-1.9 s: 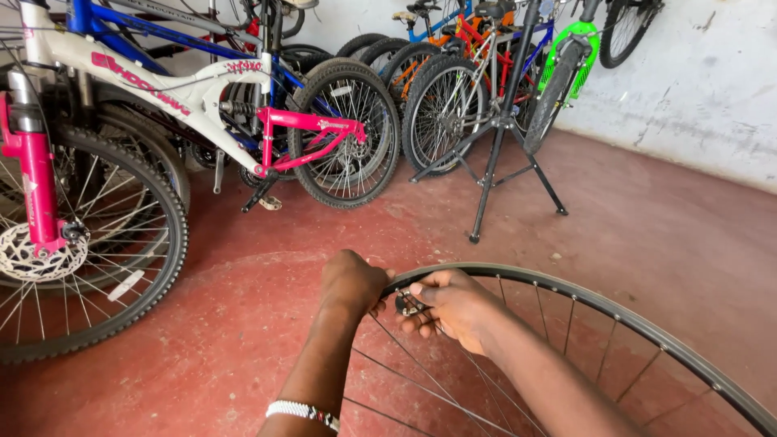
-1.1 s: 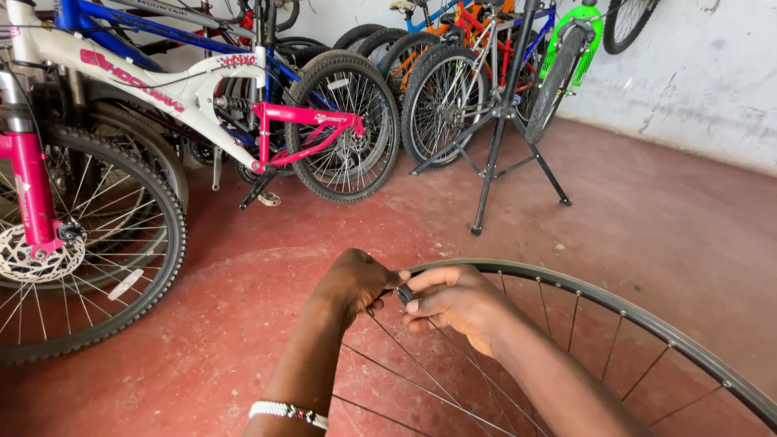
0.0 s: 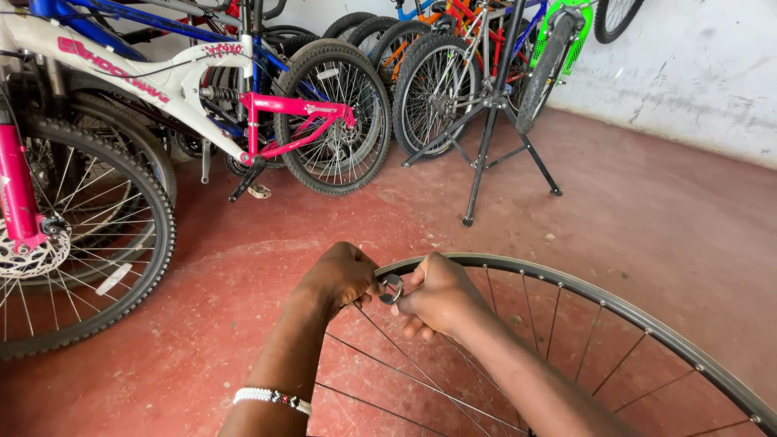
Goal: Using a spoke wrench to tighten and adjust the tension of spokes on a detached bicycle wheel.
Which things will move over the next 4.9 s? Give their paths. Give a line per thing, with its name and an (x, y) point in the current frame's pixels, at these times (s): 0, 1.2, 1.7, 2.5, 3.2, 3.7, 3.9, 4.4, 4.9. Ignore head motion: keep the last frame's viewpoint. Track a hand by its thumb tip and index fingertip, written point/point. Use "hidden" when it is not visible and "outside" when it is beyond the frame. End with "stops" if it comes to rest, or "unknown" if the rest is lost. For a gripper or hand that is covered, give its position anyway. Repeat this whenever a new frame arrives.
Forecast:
right hand: (402, 306)/(409, 289) (398, 313)/(403, 322) (399, 291)/(400, 296) (405, 288)/(399, 299) (399, 312)/(402, 323) (397, 311)/(401, 295) (396, 306)/(405, 289) (400, 313)/(405, 311) (400, 313)/(408, 294)

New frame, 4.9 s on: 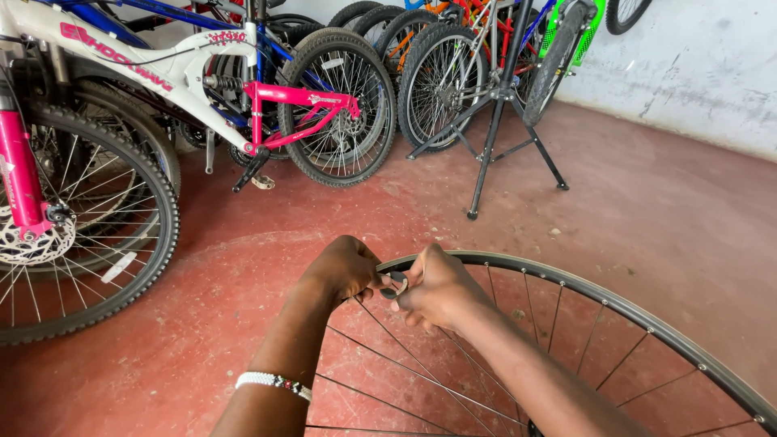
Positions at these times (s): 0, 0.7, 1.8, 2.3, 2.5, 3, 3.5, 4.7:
small round spoke wrench: (393, 285) (394, 283) (394, 287) (392, 283) (393, 285) (394, 284) (389, 278) (423, 271)
right hand: (400, 305)/(409, 287) (405, 262)/(403, 278) (395, 286)/(403, 274) (393, 300)/(402, 304) (392, 303)/(397, 315) (390, 306)/(401, 291) (393, 289)/(399, 288) (421, 260)/(419, 275)

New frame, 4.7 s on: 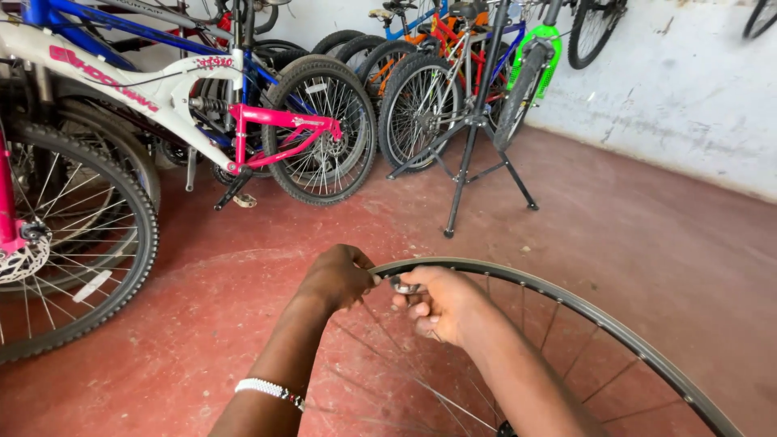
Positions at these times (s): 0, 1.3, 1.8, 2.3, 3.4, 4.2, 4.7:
small round spoke wrench: (406, 286) (390, 296) stops
left hand: (368, 287)/(371, 281) (365, 282)/(364, 284) (375, 281)/(368, 290) (369, 299)/(363, 290) (385, 289)/(369, 292) (382, 302)/(372, 290) (379, 301)/(371, 291)
right hand: (403, 275)/(402, 290) (396, 307)/(391, 294) (400, 295)/(391, 289) (386, 311)/(390, 307) (386, 318)/(392, 307) (397, 321)/(399, 312) (398, 318)/(398, 322)

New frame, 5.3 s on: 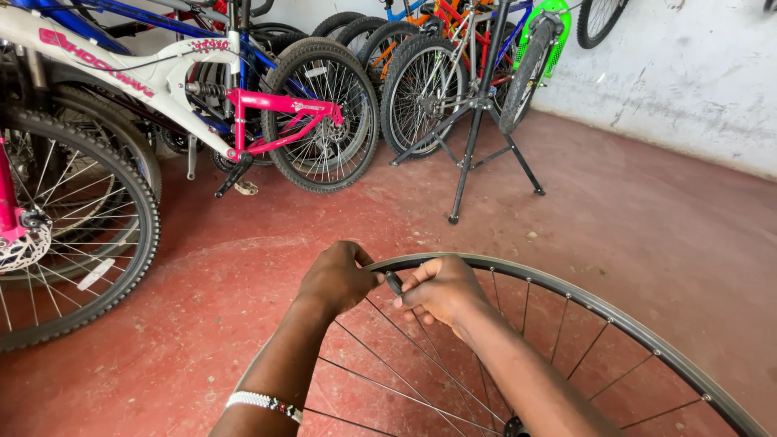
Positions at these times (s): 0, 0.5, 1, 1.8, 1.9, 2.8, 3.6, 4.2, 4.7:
left hand: (376, 281)/(371, 274) (380, 294)/(372, 277) (383, 262)/(372, 273) (384, 286)/(376, 272) (378, 285)/(373, 275) (383, 281)/(373, 276) (385, 292)/(377, 274) (381, 288)/(372, 275) (399, 281)/(377, 279)
right hand: (400, 305)/(405, 294) (397, 313)/(408, 298) (402, 306)/(404, 304) (397, 307)/(402, 306) (399, 309)/(407, 316) (404, 308)/(405, 297) (403, 302)/(413, 286) (404, 301)/(408, 305) (401, 311)/(404, 310)

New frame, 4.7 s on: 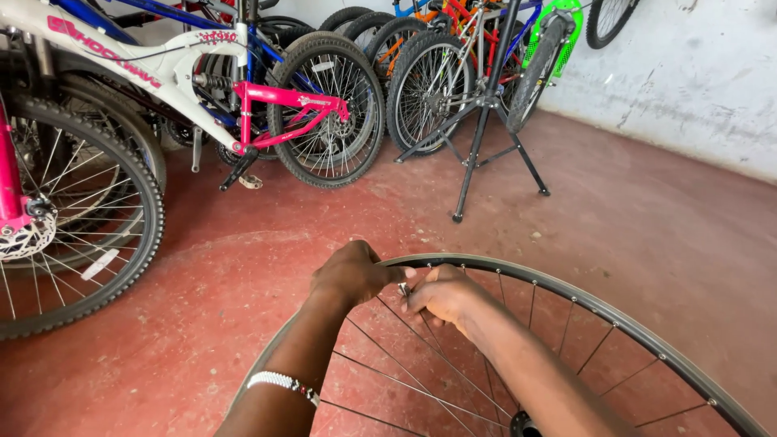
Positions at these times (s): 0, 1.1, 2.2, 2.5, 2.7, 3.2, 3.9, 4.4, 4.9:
small round spoke wrench: (404, 290) (405, 287) (403, 288) (405, 283) (406, 280) (403, 273) (399, 272) (403, 274) (381, 285)
left hand: (402, 278)/(379, 275) (401, 273)/(385, 280) (380, 283)/(369, 273) (384, 268)/(376, 281) (384, 280)/(377, 274) (383, 286)/(372, 270) (370, 284)/(359, 273) (359, 277)/(355, 288) (366, 269)/(362, 282)
right hand: (403, 308)/(406, 306) (399, 309)/(401, 289) (391, 267)/(404, 298) (394, 281)/(406, 293) (397, 298)/(409, 291) (393, 289)/(402, 275) (397, 285)/(405, 284) (405, 280)/(418, 285) (385, 278)/(391, 285)

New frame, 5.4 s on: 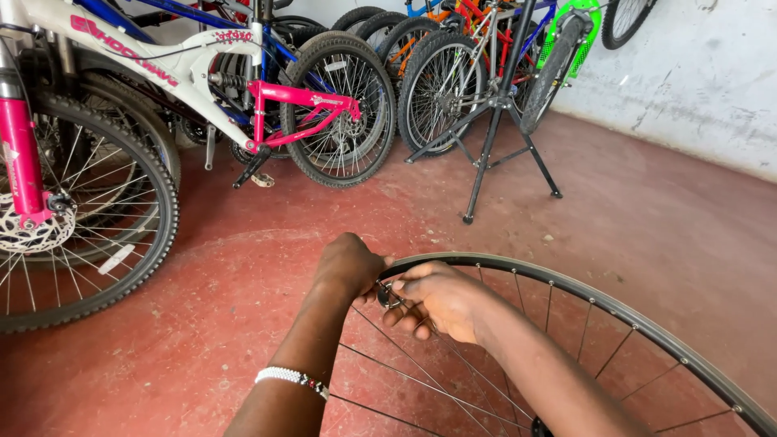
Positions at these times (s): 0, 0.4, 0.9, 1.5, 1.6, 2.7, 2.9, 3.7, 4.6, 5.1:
bicycle wheel without tire: (517, 363) (515, 358) (502, 332) (504, 339) (503, 341) (500, 345) (500, 347) (503, 351) (504, 353) (508, 360)
small round spoke wrench: (387, 295) (392, 280) (432, 252) (431, 261) (431, 260) (432, 257) (430, 258) (440, 259) (436, 261) hidden
left hand: (385, 264)/(373, 281) (380, 249)/(372, 263) (369, 252)/(354, 260) (380, 252)/(354, 268) (382, 250)/(352, 268) (379, 254)/(354, 270) (378, 258)/(354, 272) (381, 257)/(352, 268) stops
right hand: (397, 283)/(393, 289) (398, 278)/(393, 282) (443, 254)/(438, 251) (442, 261)/(437, 262) (441, 260)/(435, 262) (420, 259)/(420, 276) (418, 267)/(421, 277) (433, 255)/(432, 270) (427, 268)/(433, 279) (435, 260)/(441, 273)

